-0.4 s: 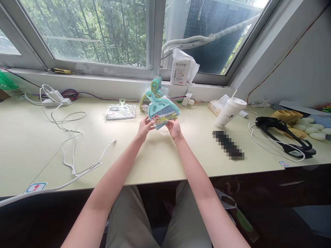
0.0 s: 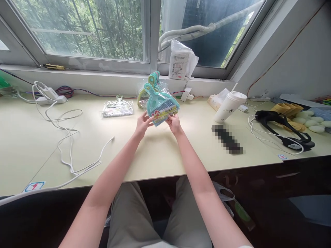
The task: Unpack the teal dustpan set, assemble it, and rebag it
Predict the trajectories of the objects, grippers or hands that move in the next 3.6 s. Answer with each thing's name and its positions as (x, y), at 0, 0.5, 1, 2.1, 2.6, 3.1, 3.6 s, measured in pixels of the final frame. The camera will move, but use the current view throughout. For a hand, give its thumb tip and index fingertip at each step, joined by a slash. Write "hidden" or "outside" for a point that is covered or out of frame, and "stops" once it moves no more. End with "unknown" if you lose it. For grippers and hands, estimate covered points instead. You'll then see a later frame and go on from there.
teal dustpan and brush set in clear bag: (161, 106) (161, 105) (161, 104) (149, 108) (152, 113) (157, 115) (158, 108)
left hand: (155, 116)/(152, 110) (156, 116)/(152, 110) (156, 116)/(153, 108) (143, 117)/(141, 112) (146, 120)/(146, 118) (151, 121)/(151, 115) (148, 117)/(147, 114)
right hand: (167, 114)/(169, 109) (167, 111)/(170, 110) (164, 114)/(170, 108) (173, 113)/(171, 108) (167, 114)/(164, 115) (167, 118)/(167, 114) (168, 115)/(171, 112)

